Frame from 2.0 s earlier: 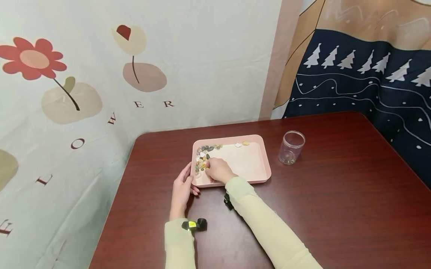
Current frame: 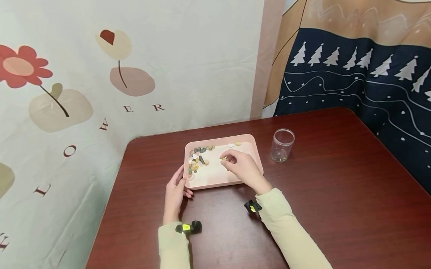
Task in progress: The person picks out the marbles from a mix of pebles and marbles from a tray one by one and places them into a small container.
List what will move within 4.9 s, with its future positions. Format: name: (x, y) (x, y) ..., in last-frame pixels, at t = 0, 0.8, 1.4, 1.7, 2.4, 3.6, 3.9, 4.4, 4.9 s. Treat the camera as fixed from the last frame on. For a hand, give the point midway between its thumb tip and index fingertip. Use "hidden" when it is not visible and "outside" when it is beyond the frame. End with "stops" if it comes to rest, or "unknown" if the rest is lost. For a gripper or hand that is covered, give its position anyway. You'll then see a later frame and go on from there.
yellow-green glass marble: (224, 159) (238, 154) (257, 146) (268, 141) (287, 137) (291, 138) (284, 145) (273, 157) (273, 157)
right hand: (215, 161) (230, 156) (249, 146) (260, 142) (280, 136) (284, 137) stops

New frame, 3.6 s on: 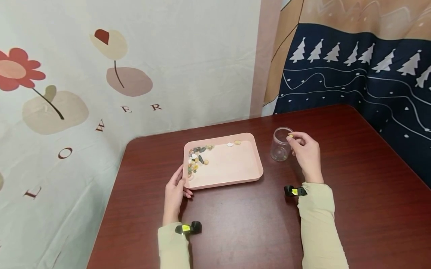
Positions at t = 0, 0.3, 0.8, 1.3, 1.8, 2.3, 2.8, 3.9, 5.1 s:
yellow-green glass marble: (291, 136) (284, 144) (273, 156) stops
right hand: (284, 136) (284, 136) (284, 137) (285, 135) (282, 133) (259, 135) (240, 136) (209, 135) (205, 148)

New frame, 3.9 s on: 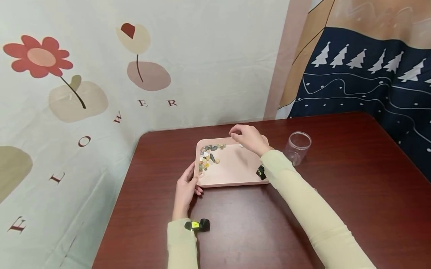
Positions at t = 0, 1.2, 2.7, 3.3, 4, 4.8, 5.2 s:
pale clear glass marble: hidden (223, 146) (225, 145) (230, 143) (236, 144) (250, 148) (260, 151)
right hand: (224, 134) (218, 147) (220, 147) (224, 142) (229, 142) (244, 147) (254, 151)

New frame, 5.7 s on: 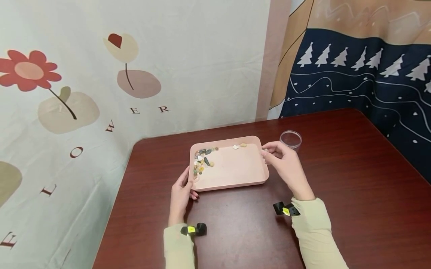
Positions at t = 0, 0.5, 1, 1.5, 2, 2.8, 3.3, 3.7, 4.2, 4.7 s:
pale clear glass marble: (263, 150) (276, 146) (291, 143) (295, 139) (297, 140) (295, 141) (285, 161) stops
right hand: (257, 151) (271, 146) (286, 142) (290, 139) (292, 140) (290, 141) (291, 141) (293, 141) (292, 138) (285, 139)

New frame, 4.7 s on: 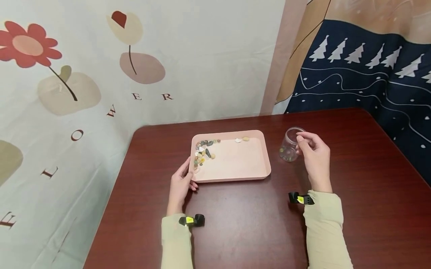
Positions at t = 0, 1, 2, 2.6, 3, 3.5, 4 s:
right hand: (293, 136) (256, 139) (229, 133) (222, 132) (219, 133) (215, 139) (211, 141)

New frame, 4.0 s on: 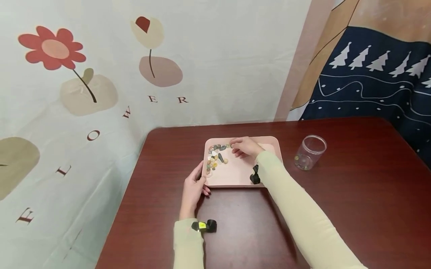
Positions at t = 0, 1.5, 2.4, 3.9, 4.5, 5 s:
amber glass marble: (231, 146) (229, 147) (226, 150) (253, 152) (267, 153) (286, 146)
right hand: (224, 145) (221, 151) (219, 152) (246, 153) (261, 153) (279, 147)

